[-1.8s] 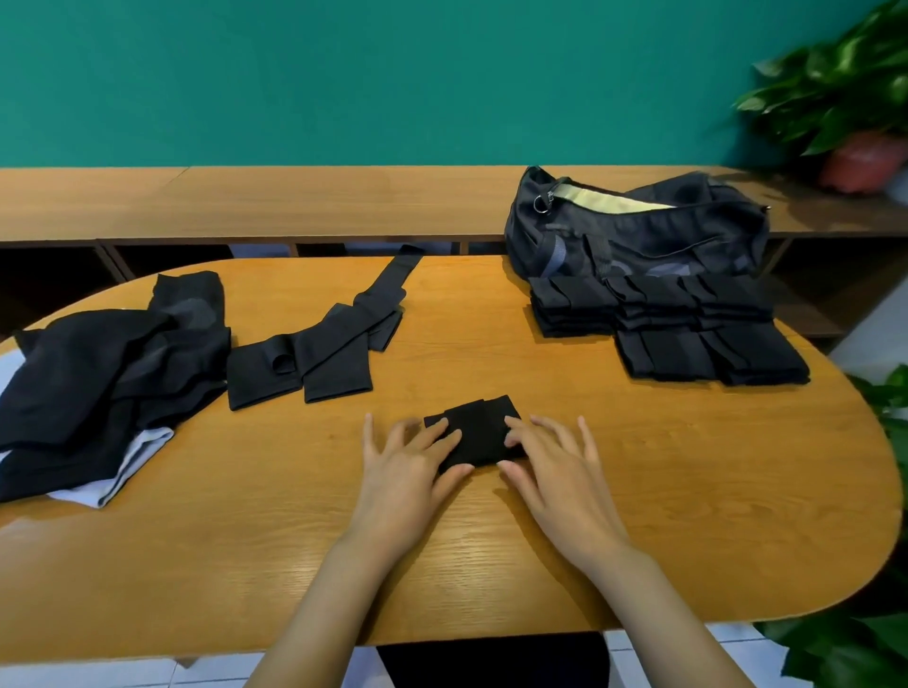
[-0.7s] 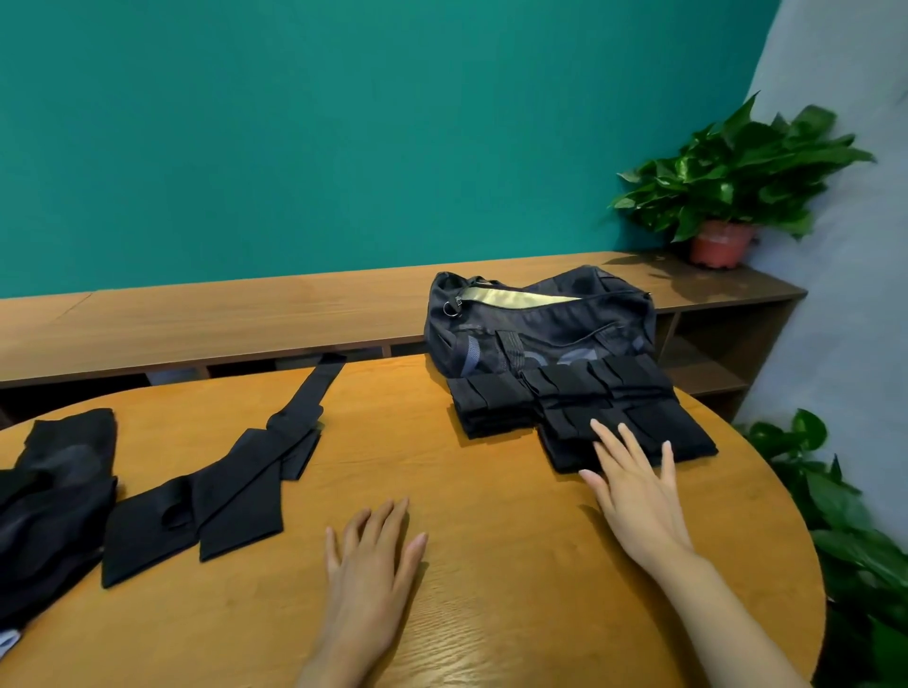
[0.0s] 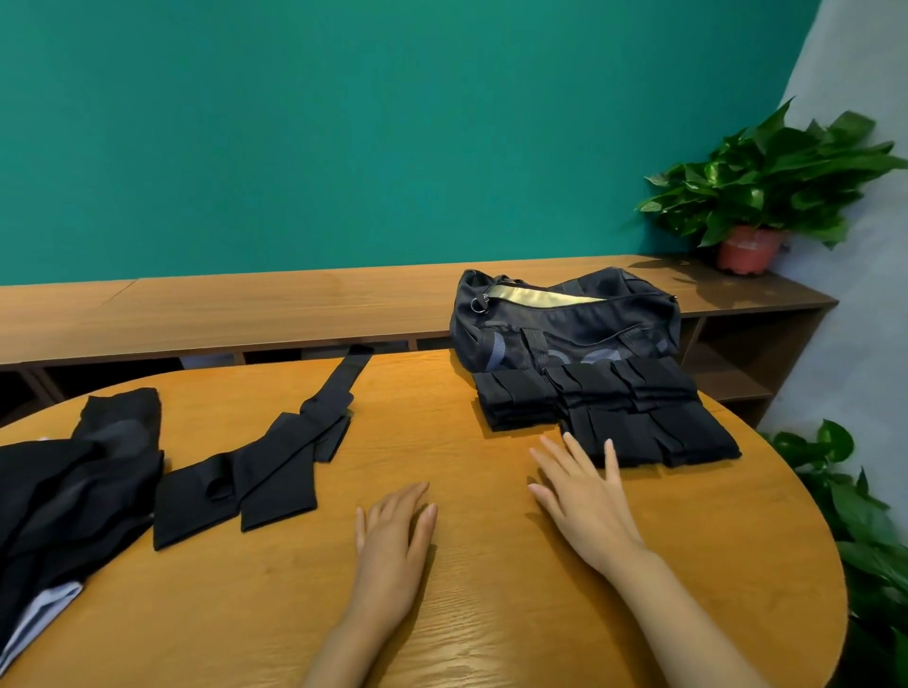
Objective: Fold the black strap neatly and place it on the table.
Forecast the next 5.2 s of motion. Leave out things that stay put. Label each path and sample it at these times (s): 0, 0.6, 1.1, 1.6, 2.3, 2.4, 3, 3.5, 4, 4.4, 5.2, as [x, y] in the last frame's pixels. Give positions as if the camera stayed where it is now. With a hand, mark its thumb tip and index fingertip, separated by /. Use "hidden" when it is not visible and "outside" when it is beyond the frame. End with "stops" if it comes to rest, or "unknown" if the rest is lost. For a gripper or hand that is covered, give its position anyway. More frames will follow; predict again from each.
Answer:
black wrist wrap strap: [277, 475] [277, 475] [435, 504] [451, 503] [402, 507] [399, 507] [437, 498] [450, 526] [446, 657] [452, 622] [432, 624]
black wrist wrap strap: [204, 492] [204, 492] [204, 492] [204, 492] [217, 482] [219, 482] [208, 498] [220, 507] stops
left hand: [432, 504]/[430, 476] [268, 494]/[250, 463] [275, 503]/[261, 481] [297, 460]/[294, 424] [333, 463]/[330, 470] [340, 464]/[343, 457] [273, 415]/[284, 426] [353, 474]/[344, 445] [370, 517]/[378, 493] [384, 432]/[388, 435] [420, 642]/[421, 559]
right hand: [529, 481]/[529, 445] [295, 529]/[288, 488] [453, 527]/[467, 533] [334, 465]/[351, 440] [356, 424]/[353, 424] [366, 421]/[362, 421] [416, 393]/[411, 390] [449, 512]/[451, 474] [444, 650]/[467, 573] [449, 609]/[487, 558] [435, 621]/[424, 564]

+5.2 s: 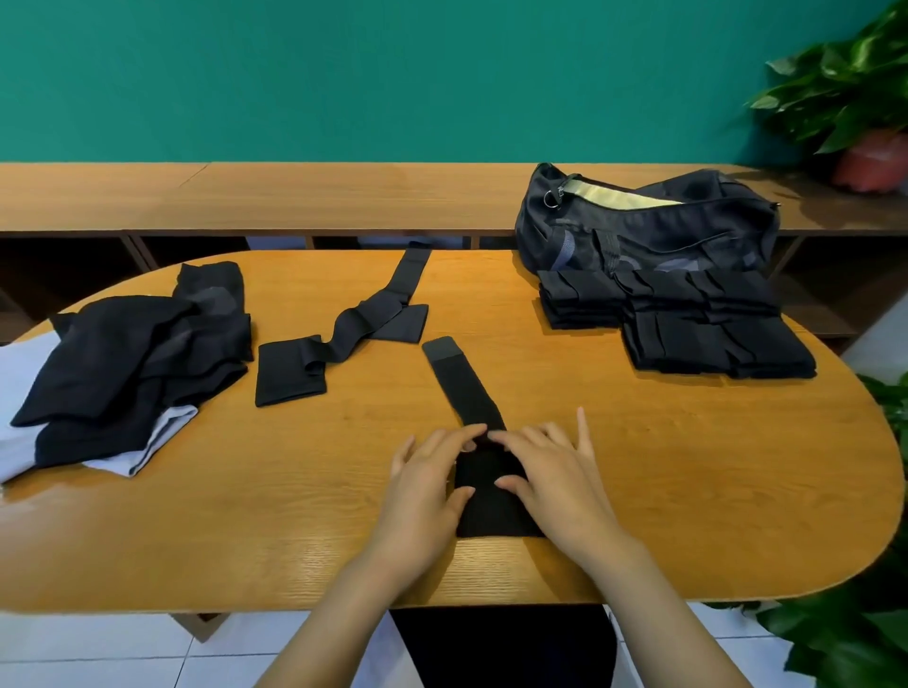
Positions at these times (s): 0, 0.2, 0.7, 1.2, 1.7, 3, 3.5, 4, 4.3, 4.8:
black wrist wrap strap: [490, 472] [476, 445] [411, 407] [475, 429] [479, 444] [482, 442] [482, 452] [481, 460] [482, 462] [477, 453]
left hand: [477, 484]/[485, 417] [475, 462]/[437, 411] [384, 382]/[401, 371] [481, 463]/[496, 439] [473, 490]/[474, 457] [462, 463]/[465, 451] [483, 475]/[468, 443] [466, 465]/[462, 460] [473, 477]/[464, 443] [459, 471]/[448, 479]
right hand: [491, 471]/[483, 426] [487, 429]/[489, 423] [451, 415]/[426, 397] [515, 333]/[486, 305] [502, 456]/[489, 440] [492, 464]/[497, 463] [501, 463]/[495, 454] [488, 478]/[492, 455] [500, 481]/[496, 467] [499, 463]/[514, 461]

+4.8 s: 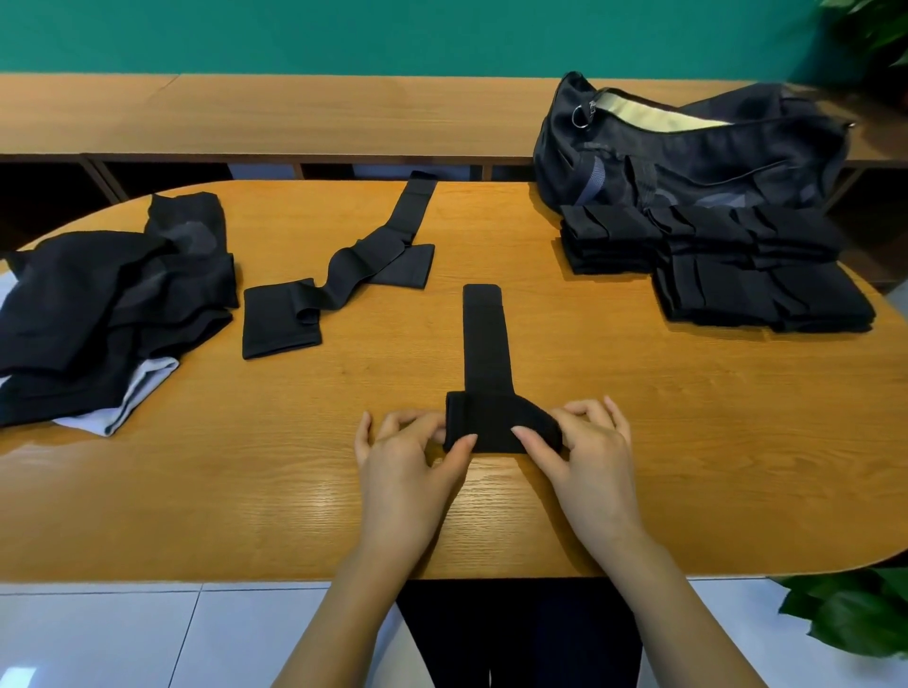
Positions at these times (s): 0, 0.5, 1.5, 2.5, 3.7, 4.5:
black wrist wrap strap: [492, 414] [496, 391] [494, 406] [496, 420] [495, 424] [493, 390]
left hand: [472, 435]/[459, 444] [463, 387]/[449, 374] [494, 442]/[485, 425] [503, 434]/[491, 416] [488, 431]/[486, 410] [475, 397]/[453, 411]
right hand: [517, 427]/[531, 422] [526, 412]/[540, 397] [509, 460]/[504, 414] [516, 429]/[505, 422] [516, 437]/[506, 411] [516, 402]/[538, 382]

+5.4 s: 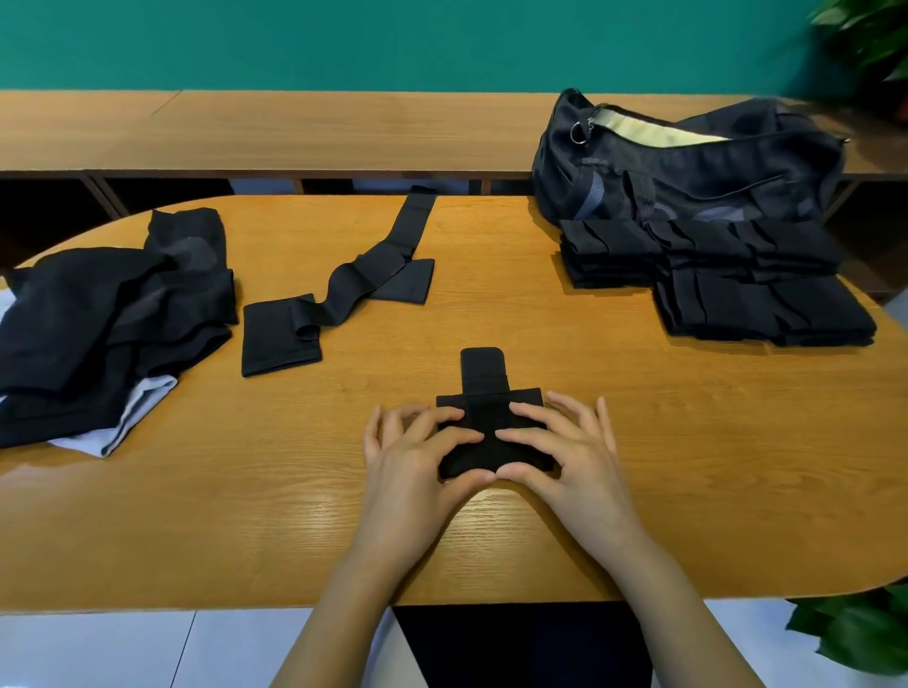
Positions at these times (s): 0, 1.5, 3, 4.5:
black wrist wrap strap: [490, 426] [491, 441] [484, 428] [618, 309]
left hand: [496, 467]/[483, 431] [486, 448]/[481, 433] [464, 436]/[453, 418] [446, 356]/[433, 333]
right hand: [499, 461]/[493, 428] [499, 456]/[498, 429] [513, 434]/[546, 365] [530, 342]/[545, 312]

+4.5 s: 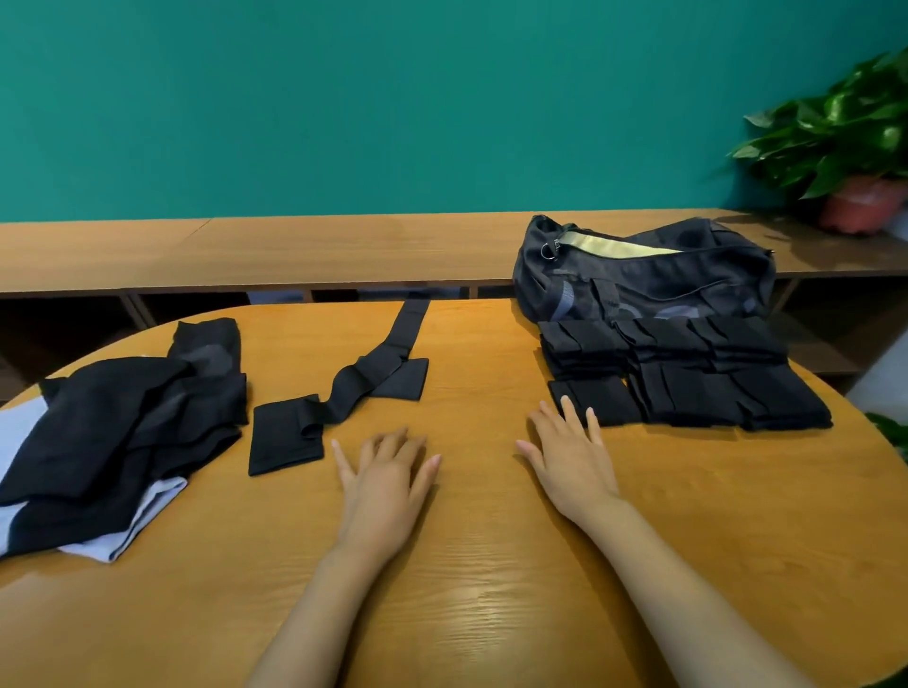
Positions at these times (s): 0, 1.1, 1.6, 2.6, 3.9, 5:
black wrist wrap strap: [404, 374] [479, 435] [470, 516] [469, 529] [474, 542] [476, 513]
left hand: [438, 452]/[427, 429] [382, 419]/[364, 390] [471, 564]/[468, 532] [466, 549]/[456, 550] [467, 562]/[467, 541] [450, 541]/[433, 521]
right hand: [516, 435]/[529, 406] [491, 487]/[491, 461] [510, 559]/[490, 546] [483, 559]/[489, 540] [496, 551]/[488, 532] [498, 541]/[524, 507]

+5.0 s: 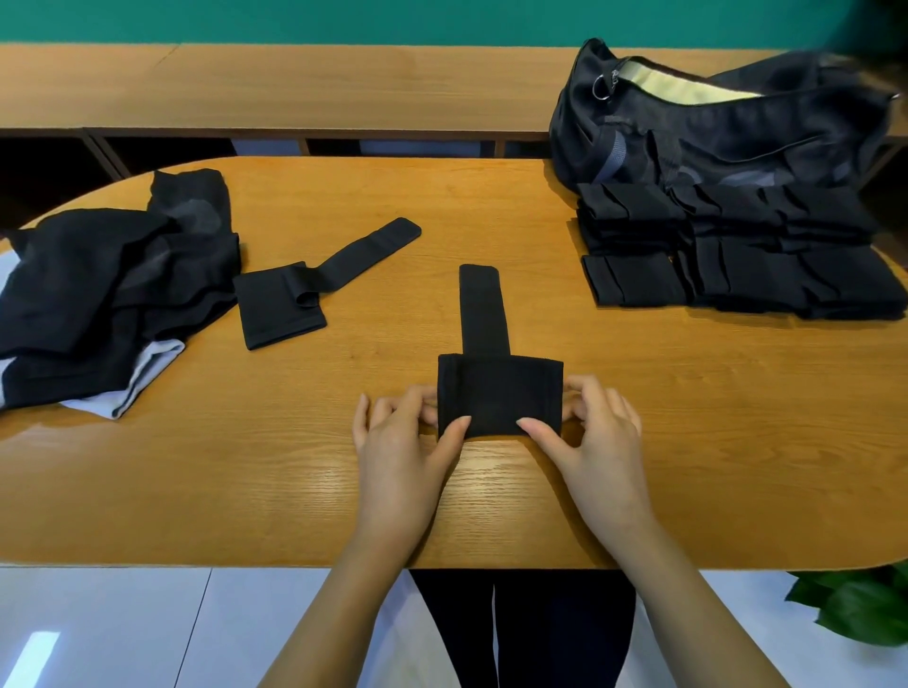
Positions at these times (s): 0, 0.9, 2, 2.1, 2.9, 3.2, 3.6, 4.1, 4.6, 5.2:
black wrist wrap strap: [498, 387] [492, 392] [495, 416] [496, 417] [499, 420] [498, 418] [497, 412] [495, 398] stops
left hand: [467, 414]/[449, 393] [485, 429]/[482, 402] [494, 428]/[489, 416] [489, 426]/[486, 417] [498, 427]/[486, 411] [500, 427]/[488, 406] [480, 420]/[484, 400] [464, 409]/[430, 356] [472, 419]/[484, 403] [494, 430]/[487, 403]
right hand: [519, 416]/[548, 385] [498, 434]/[499, 400] [513, 426]/[505, 421] [513, 429]/[506, 422] [517, 421]/[508, 398] [509, 427]/[512, 393] [518, 424]/[513, 395] [523, 416]/[561, 350] [529, 427]/[494, 397] [507, 426]/[494, 403]

